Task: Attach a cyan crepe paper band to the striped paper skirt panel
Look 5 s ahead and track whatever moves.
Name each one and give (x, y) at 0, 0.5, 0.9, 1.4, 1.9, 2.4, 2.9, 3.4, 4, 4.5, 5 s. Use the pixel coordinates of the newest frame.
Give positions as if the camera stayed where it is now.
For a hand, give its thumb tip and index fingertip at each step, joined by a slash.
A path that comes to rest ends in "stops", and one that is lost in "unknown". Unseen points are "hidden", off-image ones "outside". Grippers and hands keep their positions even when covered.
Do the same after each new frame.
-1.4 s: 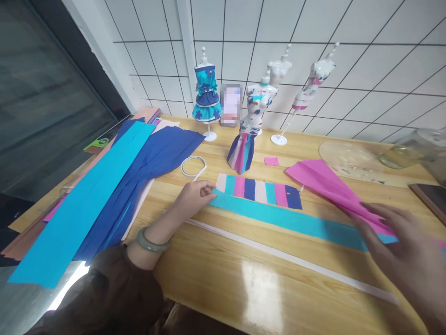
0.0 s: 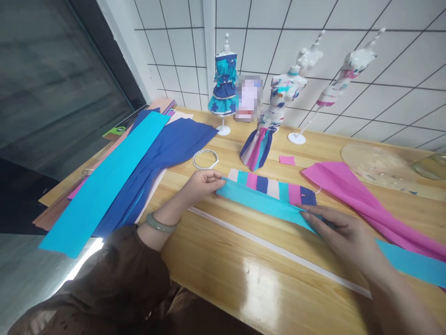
long narrow cyan crepe paper band: (310, 221) (299, 230) (300, 232) (308, 223) (316, 222) stops
left hand: (227, 183)/(228, 182) (219, 192)/(216, 192) (217, 193)/(215, 191) (223, 190)/(220, 192) (230, 188)/(225, 192) stops
right hand: (305, 217)/(296, 212) (293, 225)/(283, 219) (295, 224)/(285, 216) unknown

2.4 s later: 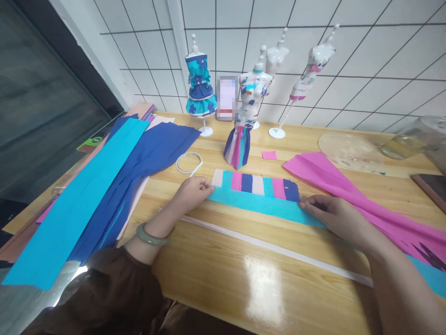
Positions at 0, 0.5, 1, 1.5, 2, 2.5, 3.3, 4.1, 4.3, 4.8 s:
right hand: (300, 206)/(303, 213) (299, 206)/(306, 216) (300, 206)/(313, 218) (300, 206)/(312, 217) (301, 206)/(308, 216) (303, 206)/(314, 217) (300, 203)/(310, 214) (303, 204)/(308, 214) (303, 205)/(308, 213) (303, 204)/(305, 210)

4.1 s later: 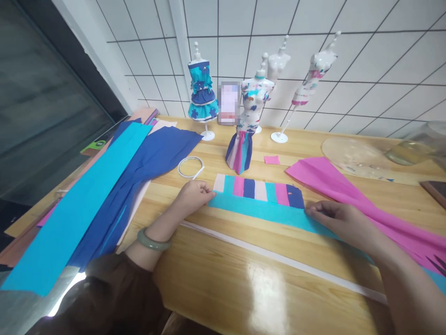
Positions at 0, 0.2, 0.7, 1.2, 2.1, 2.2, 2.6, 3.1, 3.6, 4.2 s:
long narrow cyan crepe paper band: (302, 220) (302, 220) (302, 220) (301, 219) (304, 224) (305, 228) (305, 243) (299, 243) stops
white double-sided tape roll: (191, 167) (191, 167) (191, 167) (191, 167) (191, 167) (191, 167) (191, 167) (190, 167) (195, 166) (238, 211)
left hand: (216, 194)/(210, 199) (216, 195)/(210, 199) (216, 194)/(210, 199) (216, 195)/(210, 195) (217, 196)/(212, 190) (218, 199)/(214, 188) (218, 203)/(217, 194) (185, 178)/(190, 175) (197, 177)/(198, 176) (242, 226)/(243, 228)
right hand: (307, 211)/(313, 222) (307, 212)/(312, 220) (307, 211)/(309, 218) (307, 212)/(312, 221) (311, 219)/(317, 227) (314, 225)/(324, 235) (323, 239)/(326, 247) (314, 212)/(313, 217) (301, 214)/(296, 214) (258, 239)/(244, 231)

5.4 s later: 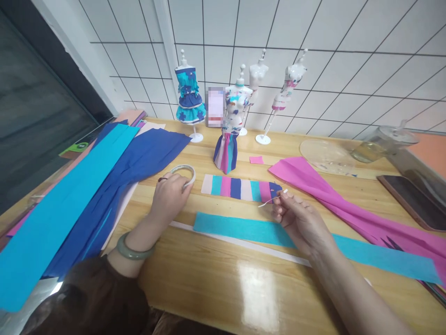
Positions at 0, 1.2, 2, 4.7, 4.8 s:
short white tape scrap: (272, 199) (250, 216) (238, 211) (197, 165) (197, 165)
left hand: (191, 184)/(190, 185) (235, 229)/(231, 221) (216, 208)/(216, 215) unknown
right hand: (282, 194)/(279, 198) (257, 214)/(253, 215) (250, 223)/(245, 219) (250, 236)/(241, 232) (248, 237)/(240, 234)

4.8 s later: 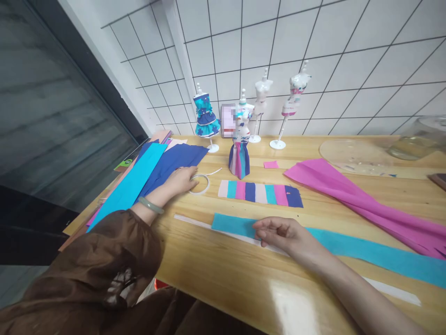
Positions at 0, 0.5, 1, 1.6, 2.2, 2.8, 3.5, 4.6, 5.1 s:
white double-sided tape roll: (199, 184) (197, 189) (259, 205) (274, 200) (271, 212) (264, 207) (258, 216) (268, 206) (267, 207)
left hand: (196, 178)/(198, 170) (190, 180)/(194, 179) (246, 191)/(246, 188) (254, 211)/(250, 188) (255, 218)/(256, 192) (248, 204)/(251, 185) (263, 220)/(258, 195) (251, 204)/(251, 202) (249, 202)/(246, 203)
right hand: (259, 232)/(253, 231) (259, 230)/(253, 229) (272, 215)/(268, 219) (285, 206)/(285, 208) (274, 212)/(278, 225) (274, 227)/(265, 221) (254, 240)/(252, 229) (272, 227)/(262, 218) (271, 226)/(262, 218)

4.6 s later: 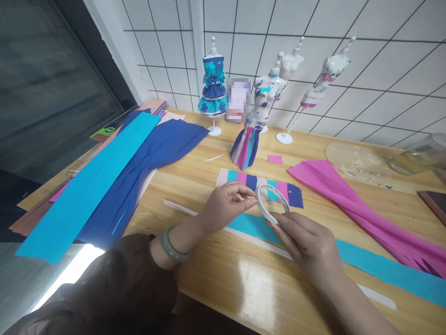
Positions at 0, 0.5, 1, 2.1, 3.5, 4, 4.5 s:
white double-sided tape roll: (273, 205) (272, 205) (274, 205) (276, 219) (303, 218) hidden hidden
left hand: (259, 202)/(256, 199) (256, 199)/(250, 199) (257, 202)/(255, 193) (250, 191)/(244, 190) (220, 179)/(218, 180) (226, 179)/(224, 181) (222, 180)/(221, 181)
right hand: (276, 228)/(267, 218) (276, 227)/(267, 218) (277, 226)/(268, 217) (283, 222)/(282, 211) (273, 197)/(281, 209) unknown

